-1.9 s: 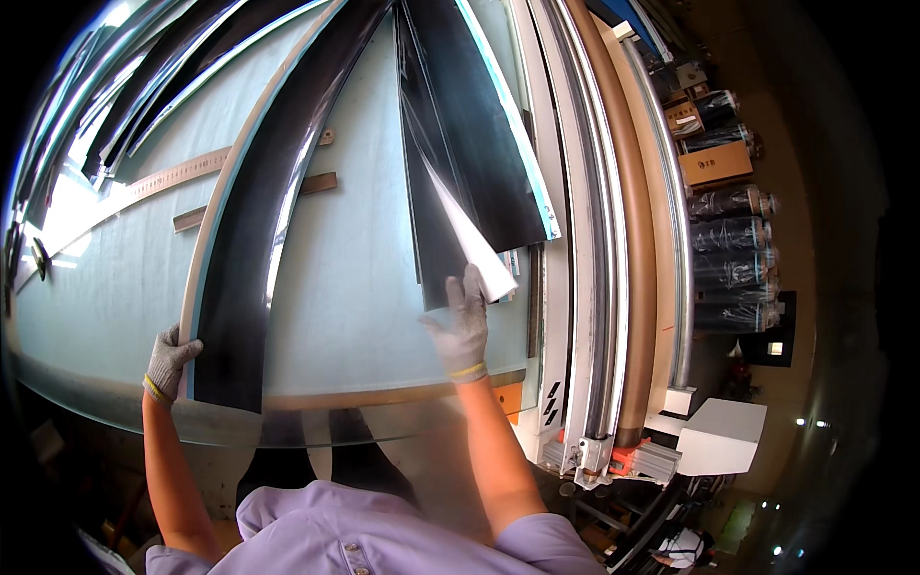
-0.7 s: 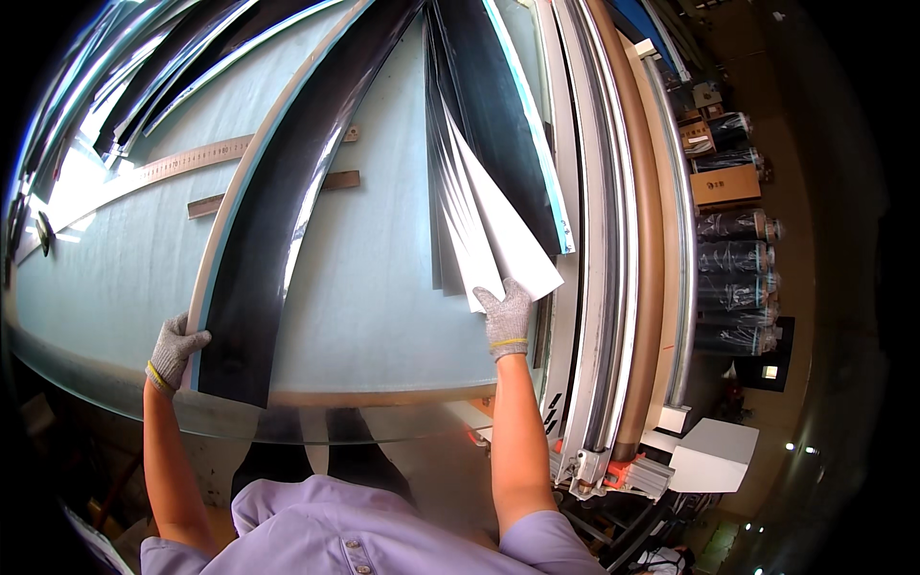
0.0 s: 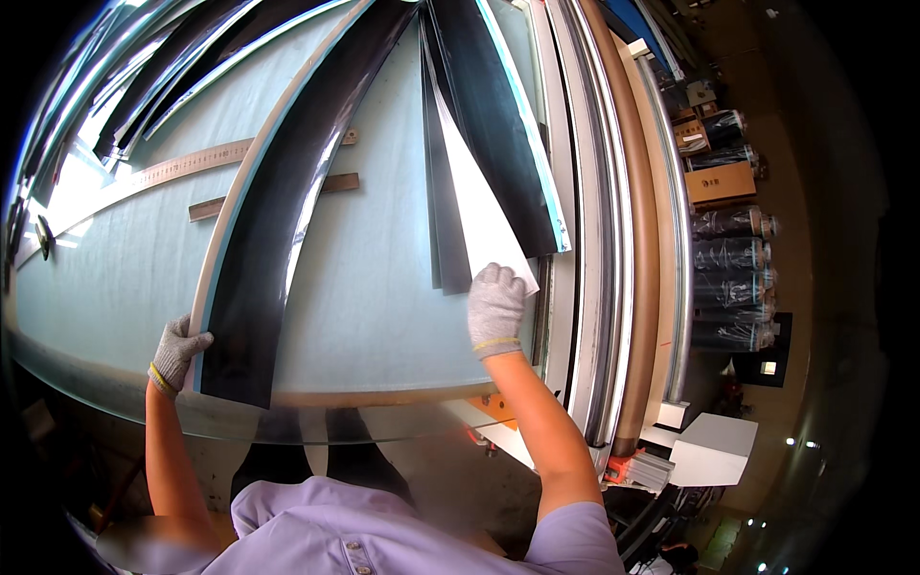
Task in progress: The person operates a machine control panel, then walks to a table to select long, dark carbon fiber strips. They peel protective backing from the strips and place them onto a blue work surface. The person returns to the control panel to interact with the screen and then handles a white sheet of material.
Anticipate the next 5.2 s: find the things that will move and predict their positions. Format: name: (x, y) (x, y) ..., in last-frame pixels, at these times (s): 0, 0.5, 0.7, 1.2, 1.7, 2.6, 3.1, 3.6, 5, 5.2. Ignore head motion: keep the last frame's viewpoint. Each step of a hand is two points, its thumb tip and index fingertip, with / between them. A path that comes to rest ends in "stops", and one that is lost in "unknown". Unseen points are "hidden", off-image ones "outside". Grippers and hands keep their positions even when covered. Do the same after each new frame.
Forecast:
right hand: (480, 290)/(485, 285) (445, 275)/(464, 275) (460, 270)/(472, 277) (453, 298)/(472, 281) (491, 263)/(512, 255) (503, 242)/(517, 243) (503, 239)/(513, 242) (458, 299)/(471, 294) (507, 296)/(521, 274) (465, 306)/(477, 271)

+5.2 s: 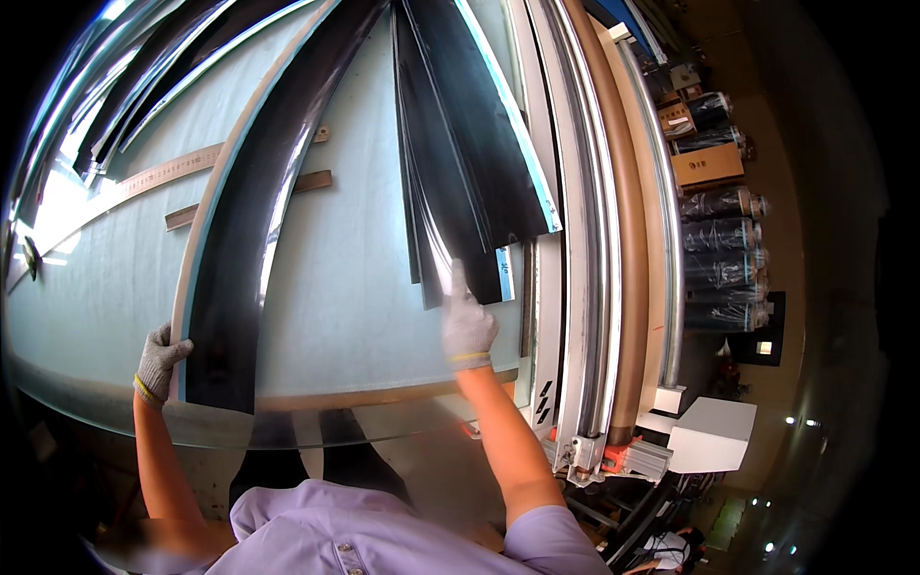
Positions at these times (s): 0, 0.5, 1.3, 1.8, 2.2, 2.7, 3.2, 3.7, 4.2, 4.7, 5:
right hand: (450, 300)/(459, 264) (446, 294)/(455, 290) (495, 278)/(509, 278) (532, 250)/(525, 234) (480, 285)/(494, 280) (432, 267)/(445, 268) (441, 269)/(458, 268) (465, 257)/(470, 224) (436, 276)/(459, 267) (427, 264)/(442, 264) (437, 262)/(456, 271)

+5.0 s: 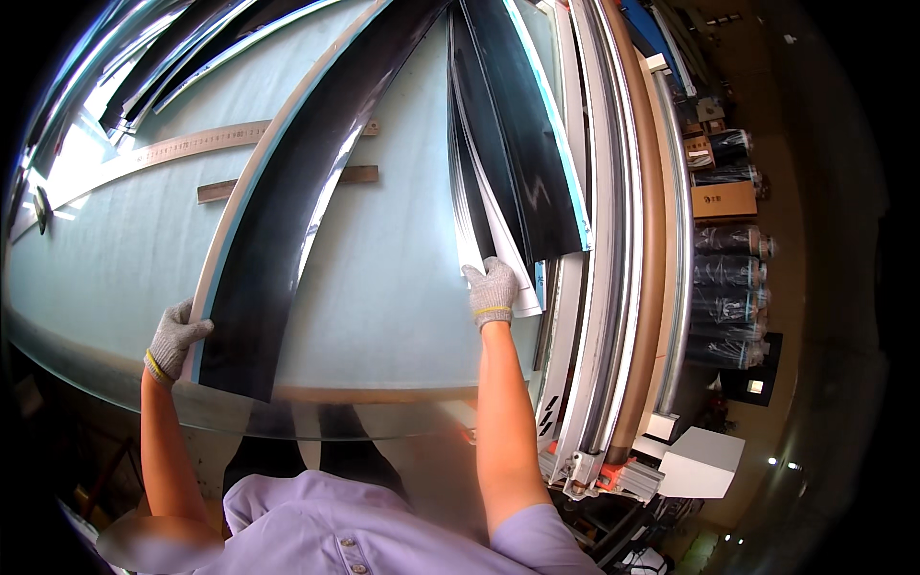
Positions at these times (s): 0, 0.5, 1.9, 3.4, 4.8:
bundle of long black strips with tan and blue edge: (290, 170) (290, 172) (289, 171) (286, 169) (307, 179)
left hand: (209, 327)/(216, 307) (209, 327)/(215, 309) (209, 326)/(214, 309) (211, 325)/(216, 308) (262, 336)/(272, 323)
right hand: (466, 269)/(482, 280) (479, 277)/(487, 281) (450, 271)/(474, 258) (463, 253)/(481, 247) (314, 362)/(323, 353)

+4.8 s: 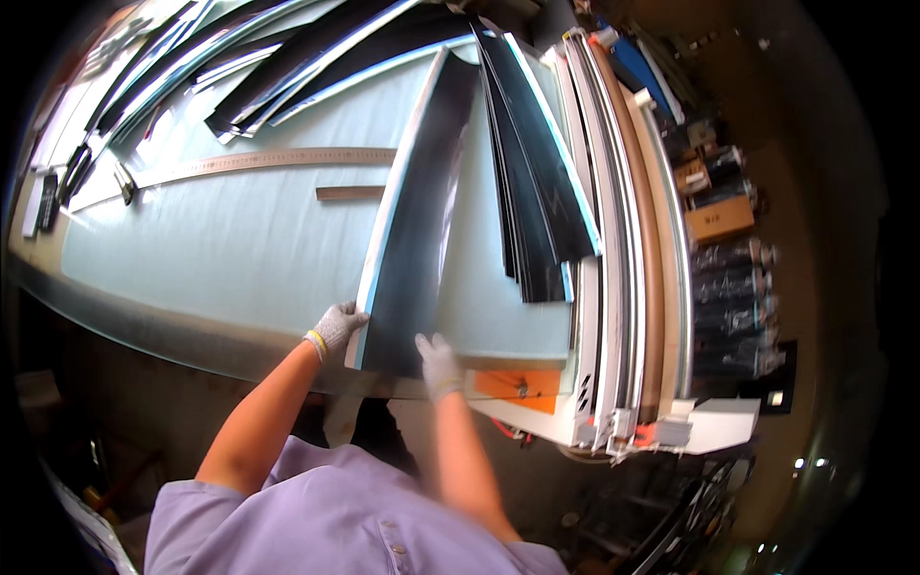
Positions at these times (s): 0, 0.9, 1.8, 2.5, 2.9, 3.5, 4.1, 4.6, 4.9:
bundle of long black strips with tan and blue edge: (418, 198) (456, 193) (450, 208) (452, 210) (449, 208) (457, 213) (453, 213) (458, 218) (468, 217)
left hand: (370, 316)/(374, 310) (404, 325)/(388, 325) (402, 355)/(388, 318) (403, 326)/(386, 310) (398, 326)/(408, 302) (395, 337)/(409, 327) (402, 321)/(382, 327) (392, 288)/(388, 299) (396, 288)/(391, 300)
right hand: (417, 336)/(420, 333) (450, 353)/(457, 352) (430, 348)/(430, 347) (401, 353)/(406, 351) (428, 351)/(439, 348) (468, 350)/(471, 349) (418, 347)/(422, 342) (448, 356)/(457, 353) (457, 357)/(457, 365)

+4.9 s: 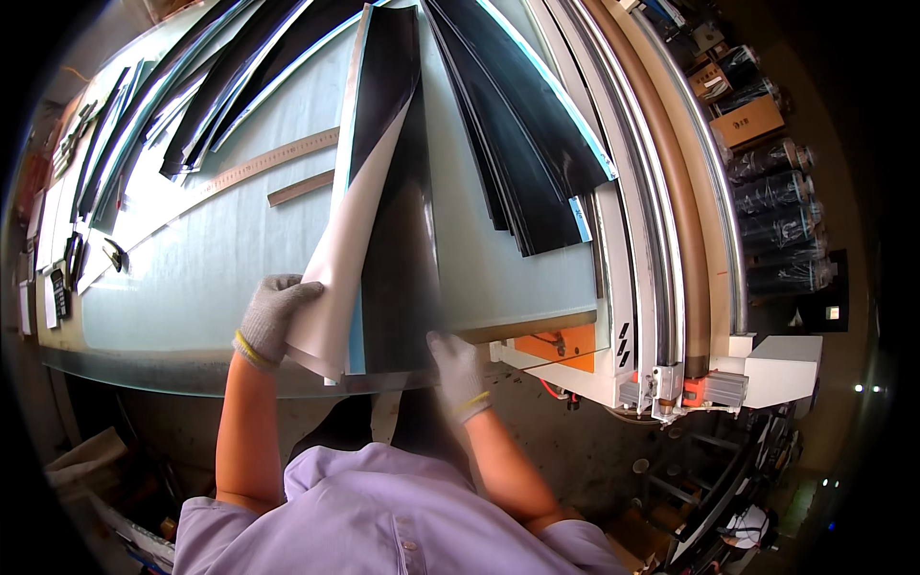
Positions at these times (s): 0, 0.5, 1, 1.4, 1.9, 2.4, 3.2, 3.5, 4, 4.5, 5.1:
bundle of long black strips with tan and blue edge: (384, 178) (382, 177) (377, 176) (378, 177) (381, 180) (383, 180) (401, 152) (412, 143) (406, 142) (400, 141) (242, 232)
stack of long black strips with white backing: (513, 128) (513, 128) (513, 128) (513, 128) (513, 128) (513, 128) (513, 128) (523, 103) (516, 87) (506, 81) (378, 124)
left hand: (318, 286)/(325, 298) (386, 331)/(366, 332) (375, 324)/(365, 331) (380, 327)/(371, 331) (378, 325)/(371, 330) (345, 315)/(309, 274) (377, 296)/(377, 293) (381, 297)/(381, 291) (382, 297)/(382, 291) (394, 284)/(385, 285) (224, 383)/(227, 372)
right hand: (428, 336)/(435, 343) (385, 345)/(404, 355) (417, 336)/(423, 328) (426, 332)/(431, 334) (412, 332)/(432, 343) (445, 309)/(440, 310) (481, 242)/(490, 232) (551, 189)/(554, 186) (500, 207)/(512, 196) (486, 187)/(494, 179) (315, 290)/(319, 298)

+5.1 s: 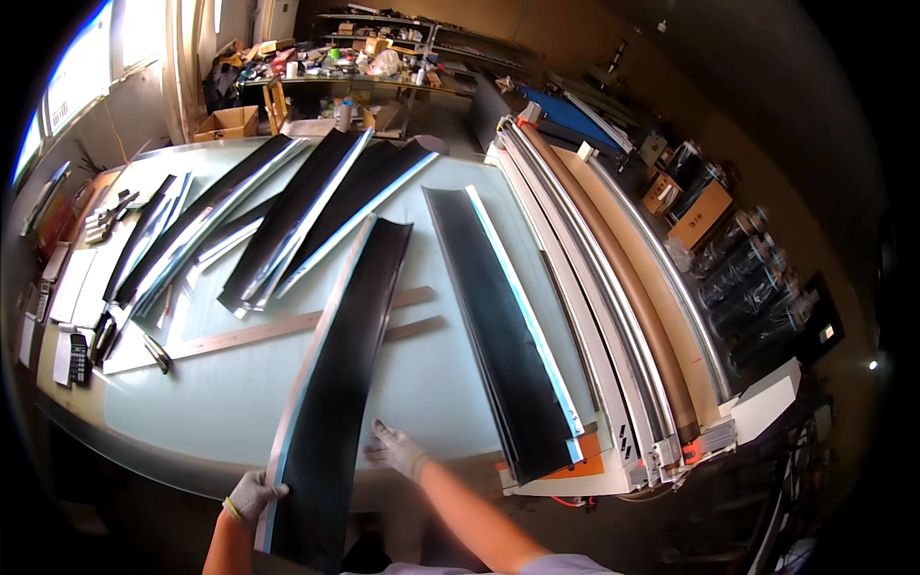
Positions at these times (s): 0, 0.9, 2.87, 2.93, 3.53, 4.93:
bundle of long black strips with tan and blue edge: (338, 367) (438, 367) (516, 390) (524, 401) (727, 512) (791, 351)
stack of long black strips with white backing: (503, 328) (503, 328) (525, 377) (534, 389) (738, 522) (796, 349)
left hand: (290, 492)/(291, 484) (216, 293)/(220, 281) (499, 406)/(495, 407) (505, 416)/(501, 416) outside (785, 403)/(784, 400)
right hand: (375, 424)/(372, 432) (603, 411)/(598, 396) (556, 452)/(560, 463) (561, 461)/(565, 472) outside (795, 418)/(795, 426)

